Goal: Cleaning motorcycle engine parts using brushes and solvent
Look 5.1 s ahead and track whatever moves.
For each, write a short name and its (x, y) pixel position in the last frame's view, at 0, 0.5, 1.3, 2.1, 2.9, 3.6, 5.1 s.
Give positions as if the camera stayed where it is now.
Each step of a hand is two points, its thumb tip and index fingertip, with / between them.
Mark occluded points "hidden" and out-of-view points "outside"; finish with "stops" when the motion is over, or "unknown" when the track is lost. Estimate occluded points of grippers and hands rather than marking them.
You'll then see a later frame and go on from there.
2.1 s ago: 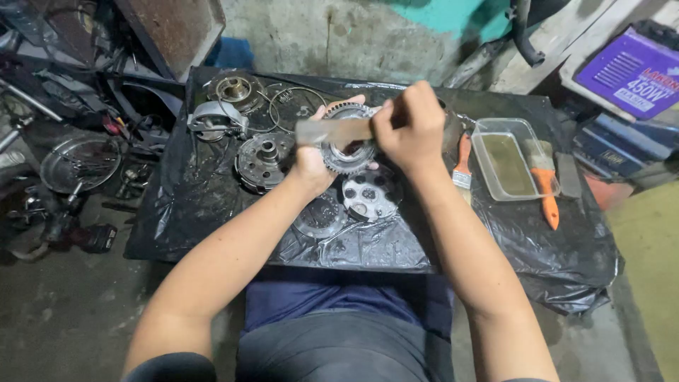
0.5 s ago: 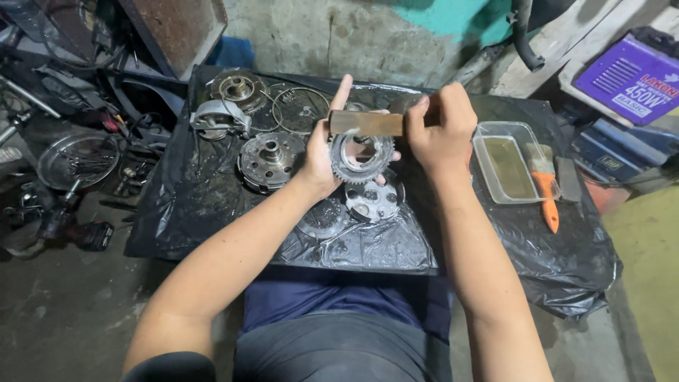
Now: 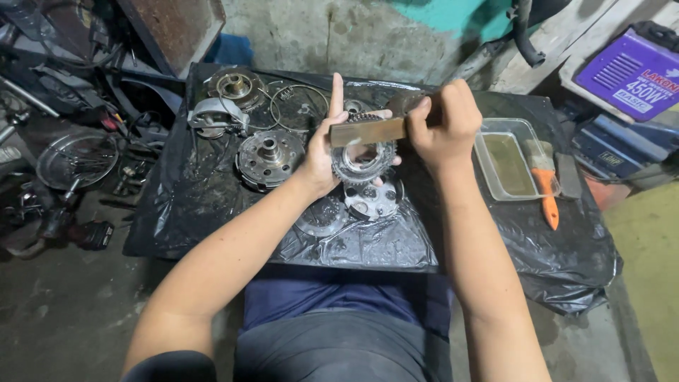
toothed metal ring gear: (363, 150) (363, 151) (363, 149) (376, 171) (364, 150) stops
wooden wire brush: (386, 129) (382, 134) (366, 143) (415, 135) (376, 137) (391, 126) (365, 142)
left hand: (344, 113)/(336, 78) (347, 113)/(338, 75) (351, 112)/(339, 74) (369, 140)/(373, 88) (329, 118)/(346, 76) (338, 108)/(347, 75) (351, 115)/(361, 84)
right hand: (428, 97)/(436, 114) (425, 101)/(435, 114) (408, 106)/(421, 124) (404, 106)/(394, 135) (422, 82)/(430, 113) (437, 80)/(445, 109) (410, 93)/(414, 110)

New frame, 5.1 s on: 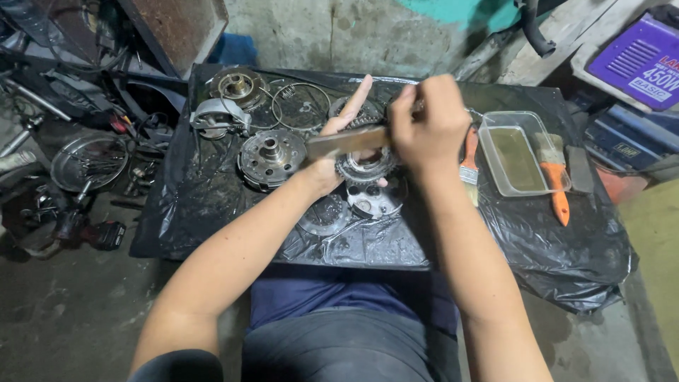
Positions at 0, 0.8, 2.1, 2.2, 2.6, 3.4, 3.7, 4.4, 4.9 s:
toothed metal ring gear: (366, 151) (356, 133) (354, 138) (351, 136) (363, 149) (361, 144) (363, 151) (340, 124) (342, 119)
wooden wire brush: (365, 139) (368, 145) (381, 129) (377, 124) (368, 129) (402, 116) (372, 134) (381, 133) (365, 146)
left hand: (350, 112)/(360, 80) (345, 101)/(350, 66) (290, 101)/(347, 86) (280, 98)/(344, 80) (308, 102)/(358, 92) (316, 96)/(356, 86) (319, 100)/(360, 90) (291, 93)/(322, 71) (275, 99)/(328, 83)
right hand: (410, 88)/(414, 106) (404, 91)/(419, 116) (418, 84)/(424, 103) (417, 82)/(423, 101) (410, 81)/(414, 100) (457, 75)/(451, 92) (415, 84)/(411, 100) (414, 85)/(418, 103) (391, 96)/(386, 129)

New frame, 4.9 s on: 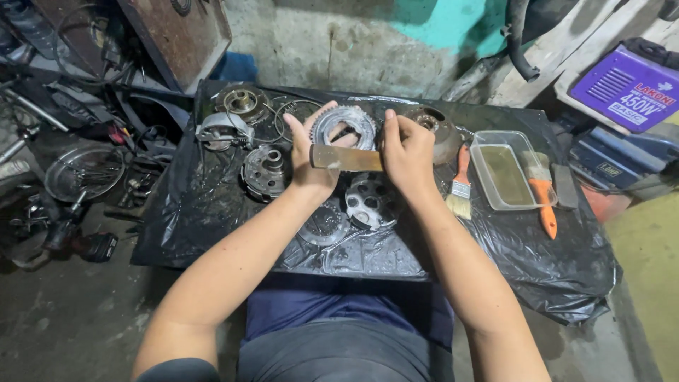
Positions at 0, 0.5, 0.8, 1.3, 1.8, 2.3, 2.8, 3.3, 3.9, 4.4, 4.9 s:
toothed metal ring gear: (344, 134) (361, 132) (378, 134) (375, 137) (385, 147) (384, 148) (378, 148) (355, 107) (371, 123) (373, 128) (375, 133)
wooden wire brush: (365, 160) (385, 164) (425, 159) (413, 124) (414, 131) (415, 129) (400, 129) (389, 142) (402, 132) (406, 128) (407, 125)
left hand: (281, 114)/(331, 100) (317, 108)/(344, 114) (348, 117)/(360, 123) (349, 130)/(360, 139) (374, 142)/(354, 129) (368, 143)/(375, 136) (375, 144)/(380, 133) (327, 111)/(347, 116) (337, 119)/(370, 118) (346, 122)/(374, 121) (347, 126)/(383, 126)
right hand: (390, 114)/(385, 144) (383, 114)/(385, 136) (402, 105)/(405, 130) (438, 94)/(431, 125) (465, 89)/(459, 114) (469, 90)/(456, 111) (457, 89)/(443, 115) (438, 97)/(430, 122) (451, 92)/(439, 119) (454, 90)/(439, 113) (453, 88)/(449, 118)

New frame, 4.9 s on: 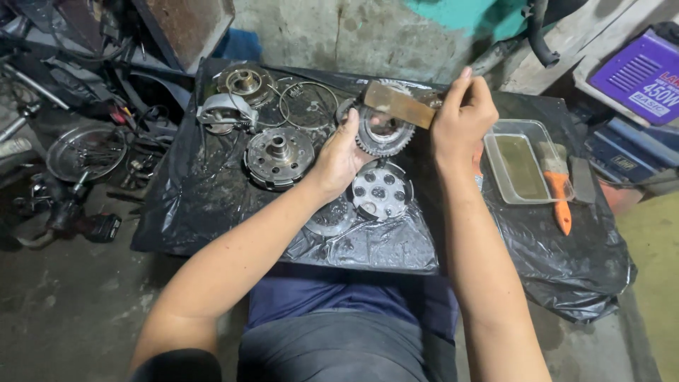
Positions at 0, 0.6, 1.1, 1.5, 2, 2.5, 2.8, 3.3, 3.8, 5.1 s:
toothed metal ring gear: (383, 120) (388, 134) (386, 130) (389, 137) (389, 138) (388, 131) (370, 139) (343, 123) (349, 128) (361, 126)
wooden wire brush: (417, 112) (432, 109) (440, 105) (425, 114) (419, 117) (441, 108) (407, 151) (423, 108) (421, 166) (421, 166)
orange-handled paintbrush: (478, 173) (478, 173) (478, 173) (478, 173) (478, 173) (478, 173) (478, 173) (478, 173) (478, 173) (563, 96)
left hand: (354, 112)/(391, 113) (363, 117)/(385, 120) (361, 116)/(385, 116) (365, 122)/(384, 135) (368, 118)/(386, 135) (361, 112)/(378, 118) (352, 114)/(362, 109) (313, 95)/(333, 97) (327, 100)/(328, 94) (346, 108)/(354, 109)
right hand: (469, 73)/(462, 106) (485, 73)/(476, 104) (496, 72)/(484, 104) (471, 71)/(466, 103) (469, 73)/(459, 100) (494, 74)/(476, 95) (446, 85)/(408, 110) (467, 76)/(460, 100) (477, 123)/(498, 127) (573, 75)/(575, 82)

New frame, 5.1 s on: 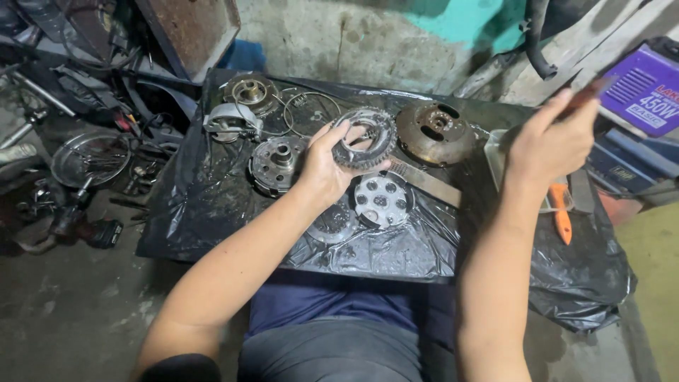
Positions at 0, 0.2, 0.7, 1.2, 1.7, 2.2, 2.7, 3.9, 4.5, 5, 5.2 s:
toothed metal ring gear: (364, 138) (366, 132) (372, 136) (367, 138) (361, 133) (361, 131) (355, 124) (350, 120) (350, 133) (354, 139) (349, 134)
orange-handled paintbrush: (562, 114) (576, 124) (527, 103) (399, 131) (437, 124) (442, 132) (430, 137) (409, 142) (387, 142) (387, 140) (412, 138)
left hand: (350, 121)/(358, 122) (360, 129)/(347, 111) (357, 125)/(362, 113) (323, 106)/(356, 105) (325, 109)/(348, 107) (329, 109)/(348, 108) (324, 105)/(337, 101) (317, 106)/(326, 101) (324, 105)/(339, 107) (319, 99)/(369, 116) (303, 98)/(369, 113)
right hand: (571, 93)/(573, 99) (590, 103)/(592, 110) (551, 95)/(544, 91) (399, 124)/(411, 123) (423, 114)/(436, 117) (434, 117)/(440, 121) (424, 125)/(424, 128) (400, 134)/(408, 134) (377, 151)/(374, 143) (380, 143)/(375, 137) (419, 136)/(414, 132)

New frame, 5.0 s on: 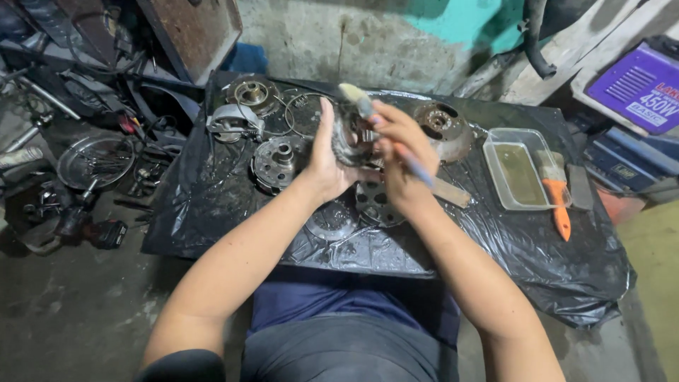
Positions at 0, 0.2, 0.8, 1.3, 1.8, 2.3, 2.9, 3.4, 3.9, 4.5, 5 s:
orange-handled paintbrush: (386, 132) (410, 129) (395, 119) (398, 143) (401, 153) (430, 134) (415, 136) (422, 129) (395, 162) (405, 169) (421, 149)
left hand: (320, 95)/(370, 112) (305, 95)/(370, 109) (314, 105)/(366, 111) (315, 109)/(361, 115) (313, 108)/(355, 115) (315, 101)/(366, 114) (321, 110)/(359, 116) (325, 110)/(361, 119) (318, 114)/(350, 120) (329, 116)/(363, 125) (334, 110)/(369, 120)
right hand: (380, 136)/(375, 131) (418, 129)/(413, 125) (395, 110)/(397, 111) (395, 140)/(397, 149) (395, 143)/(395, 154) (425, 123)/(425, 138) (408, 127)/(408, 137) (418, 118)/(415, 132) (391, 160)/(392, 156) (411, 155)/(417, 171) (420, 148)/(417, 148)

